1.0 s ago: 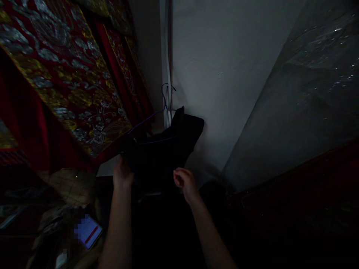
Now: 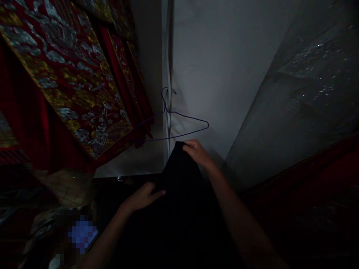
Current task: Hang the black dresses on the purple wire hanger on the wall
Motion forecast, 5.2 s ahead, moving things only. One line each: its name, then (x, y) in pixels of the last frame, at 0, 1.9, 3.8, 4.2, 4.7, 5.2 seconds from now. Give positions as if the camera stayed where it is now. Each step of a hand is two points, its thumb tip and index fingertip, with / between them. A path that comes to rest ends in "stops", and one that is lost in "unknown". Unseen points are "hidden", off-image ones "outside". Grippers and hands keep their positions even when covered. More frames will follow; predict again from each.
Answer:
black dress: (177, 213) (172, 194) (178, 197) (162, 199) (162, 199) (168, 198)
purple wire hanger: (167, 123) (168, 122) (176, 124) (172, 123) stops
left hand: (165, 189)/(167, 187) (140, 120)/(142, 120) (148, 170)/(148, 169) (148, 174)/(149, 172) (151, 175)/(152, 173) (167, 185)/(163, 178)

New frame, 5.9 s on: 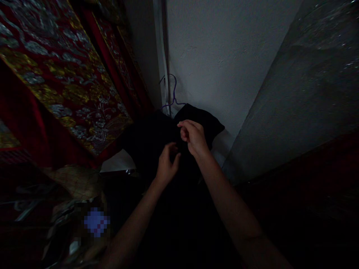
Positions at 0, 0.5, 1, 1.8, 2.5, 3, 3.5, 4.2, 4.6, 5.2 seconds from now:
black dress: (173, 188) (172, 189) (168, 209) (182, 204) (173, 200) (181, 190) (177, 190) (164, 212) (157, 206) (171, 188)
purple wire hanger: (174, 114) (174, 114) (174, 114) (174, 114) (180, 114) (170, 114) (171, 115) (156, 150) (141, 152) (168, 115)
left hand: (179, 153)/(177, 143) (153, 113)/(153, 117) (140, 155)/(141, 157) (166, 183)/(166, 177) (149, 129)/(150, 125) (142, 117)/(139, 115) (136, 118)/(140, 120) (163, 135)/(169, 135) (141, 141)/(136, 148) (163, 159)/(166, 149)
right hand: (180, 121)/(179, 125) (176, 138)/(177, 141) (178, 164)/(179, 169) (188, 132)/(182, 127) (190, 135)/(191, 141) (213, 115)/(213, 118) unknown

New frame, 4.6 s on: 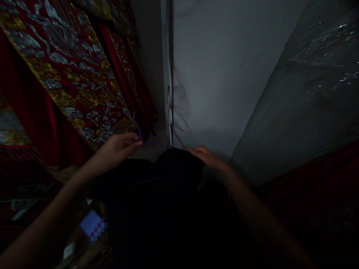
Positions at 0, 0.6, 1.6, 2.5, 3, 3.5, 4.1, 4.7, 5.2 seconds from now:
black dress: (157, 209) (170, 193) (172, 195) (172, 196) (171, 197) (170, 195) (170, 195) (172, 192) (170, 193)
purple wire hanger: (144, 155) (169, 121) stops
left hand: (144, 145)/(139, 151) (164, 164)/(167, 154) (174, 183)/(166, 174) (175, 184)/(170, 178) (175, 185)/(174, 183) (175, 186)/(175, 184) (170, 183)/(168, 186) (172, 131)/(174, 133) (136, 112)/(136, 112)

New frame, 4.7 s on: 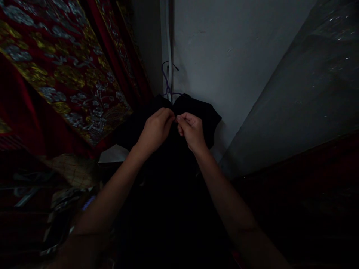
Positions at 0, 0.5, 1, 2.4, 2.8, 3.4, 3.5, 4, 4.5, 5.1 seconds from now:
black dress: (171, 181) (169, 183) (168, 192) (166, 192) (172, 184) (171, 180) (173, 177) (164, 188) (175, 178) (175, 180)
purple wire hanger: (169, 103) (169, 103) (169, 103) (170, 108) (168, 106) (170, 104) (168, 98) (156, 129) (188, 111) (176, 106)
left hand: (172, 118)/(174, 120) (131, 95)/(131, 95) unknown
right hand: (176, 115)/(177, 124) (173, 138)/(175, 143) (172, 160)/(172, 164) (182, 133)/(181, 135) (213, 110)/(212, 111) (229, 101)/(212, 105) (244, 88)/(213, 99) (174, 151)/(175, 124) (204, 133)/(212, 114) (192, 142)/(194, 140)

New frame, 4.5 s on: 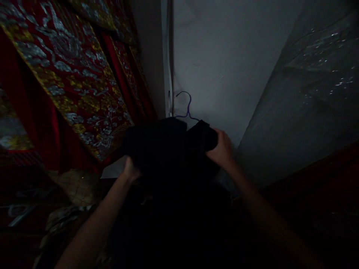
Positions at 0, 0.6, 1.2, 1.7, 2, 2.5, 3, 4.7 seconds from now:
black dress: (177, 194) (177, 197) (169, 200) (172, 200) (174, 198) (176, 200) (165, 203) (179, 204)
purple wire hanger: (187, 129) (175, 127) (175, 127) (175, 127) (175, 127) (175, 127) (175, 127) (180, 125)
right hand: (204, 148)/(210, 130) (192, 157)/(194, 155) (170, 185)/(173, 200) (172, 179)/(171, 187) (180, 134)/(178, 140) (178, 132)/(176, 141) (167, 170)/(166, 180) (216, 141)/(218, 129)

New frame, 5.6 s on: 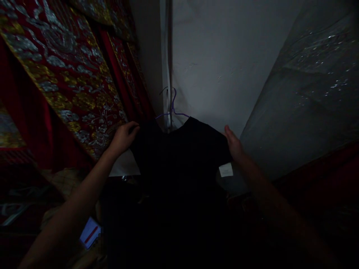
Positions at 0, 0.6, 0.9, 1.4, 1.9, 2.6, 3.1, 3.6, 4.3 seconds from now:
black dress: (179, 196) (163, 217) (151, 213) (165, 192) (171, 191) (169, 197) (169, 198) (171, 199) (173, 201)
purple wire hanger: (173, 125) (156, 152) (129, 159) (160, 119) (168, 117) (168, 126) stops
left hand: (141, 126)/(144, 126) (162, 140)/(167, 141) (141, 152)/(136, 156) (151, 146)/(155, 136) (161, 163)/(162, 158) (168, 185)/(167, 178) (167, 186)/(167, 180) (168, 187)/(165, 180) (172, 184)/(172, 177)
right hand: (213, 125)/(207, 134) (183, 215)/(178, 208) (185, 158)/(184, 151) (210, 113)/(206, 116) (223, 119)/(217, 120) (169, 180)/(171, 190) (169, 183)/(170, 187) (169, 184)/(171, 192) (177, 179)/(176, 184)

